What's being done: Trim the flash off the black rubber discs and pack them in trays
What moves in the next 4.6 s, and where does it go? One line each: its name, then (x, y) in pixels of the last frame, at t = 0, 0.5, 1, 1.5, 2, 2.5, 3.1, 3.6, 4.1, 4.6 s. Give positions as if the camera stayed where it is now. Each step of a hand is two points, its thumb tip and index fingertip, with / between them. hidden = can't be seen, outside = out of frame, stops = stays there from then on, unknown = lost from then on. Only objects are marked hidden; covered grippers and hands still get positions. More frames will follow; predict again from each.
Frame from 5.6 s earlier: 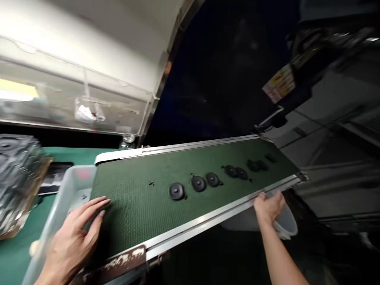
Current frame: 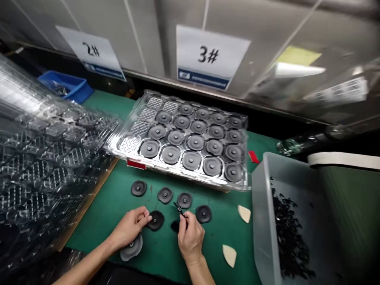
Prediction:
black rubber disc: hidden hidden (126, 250) outside outside outside outside outside outside outside
black rubber disc: (177, 227) (189, 231) (199, 233) stops
cream wedge-shaped sponge: (229, 255) (229, 255) (229, 255) (229, 255) (229, 255) (228, 254) outside outside outside outside

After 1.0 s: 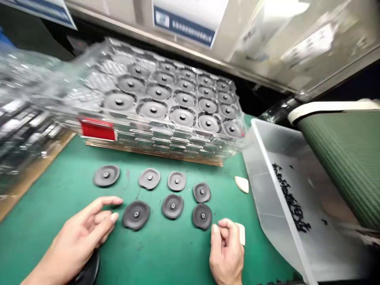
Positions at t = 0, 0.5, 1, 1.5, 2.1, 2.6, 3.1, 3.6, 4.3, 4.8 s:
black rubber disc: (87, 271) outside hidden hidden hidden hidden hidden hidden hidden hidden
cream wedge-shaped sponge: (240, 234) (240, 234) (240, 234) (238, 232) outside outside outside outside hidden hidden
left hand: (119, 212)/(121, 198) outside unknown

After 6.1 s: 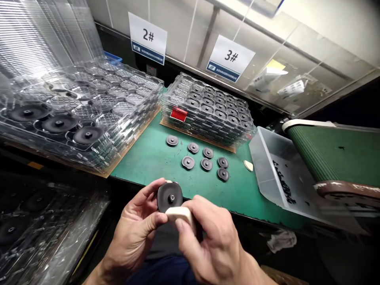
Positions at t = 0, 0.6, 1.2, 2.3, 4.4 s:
black rubber disc: (170, 198) (166, 203) (169, 207) (161, 202) outside
cream wedge-shaped sponge: (179, 215) (180, 216) (187, 205) (175, 213) hidden
left hand: (169, 211)/(161, 181) (154, 201)/(161, 182) (157, 201)/(166, 187) (161, 215)/(154, 185) outside
right hand: (187, 215)/(185, 221) (186, 216)/(189, 222) (189, 209)/(193, 218) (177, 213)/(181, 224) unknown

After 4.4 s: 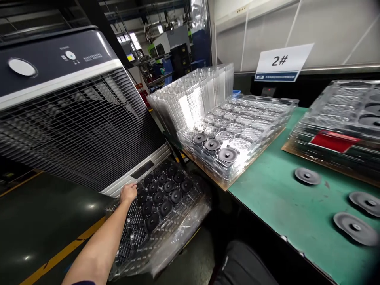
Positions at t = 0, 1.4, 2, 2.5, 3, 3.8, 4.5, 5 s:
black rubber disc: (307, 176) (347, 277) outside outside outside outside outside outside
left hand: (139, 183)/(135, 181) (334, 275)/(349, 247) outside/(348, 281) outside outside outside outside outside

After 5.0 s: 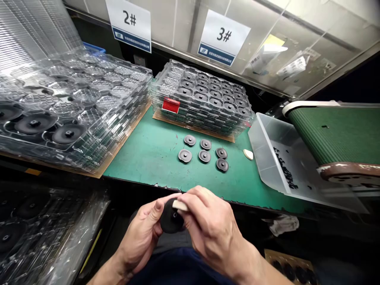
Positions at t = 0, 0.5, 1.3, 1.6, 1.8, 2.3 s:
black rubber disc: (173, 215) (169, 205) (165, 202) (164, 206) (163, 207) hidden
cream wedge-shaped sponge: (180, 205) (182, 200) (180, 205) (172, 218) (180, 202) (169, 215)
left hand: (162, 199)/(177, 196) (158, 199)/(168, 188) (159, 209)/(156, 183) (150, 199)/(161, 185) (151, 197)/(163, 186) unknown
right hand: (184, 211)/(176, 211) (182, 208)/(176, 210) (178, 211)/(176, 218) (178, 217)/(176, 221) (180, 212)/(178, 216) (175, 222)/(176, 224)

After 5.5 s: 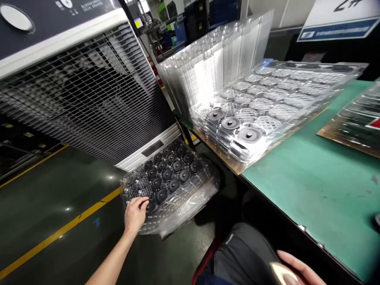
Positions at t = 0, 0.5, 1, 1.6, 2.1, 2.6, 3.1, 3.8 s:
left hand: (148, 198)/(146, 197) (338, 231)/(353, 213) outside outside outside outside outside outside

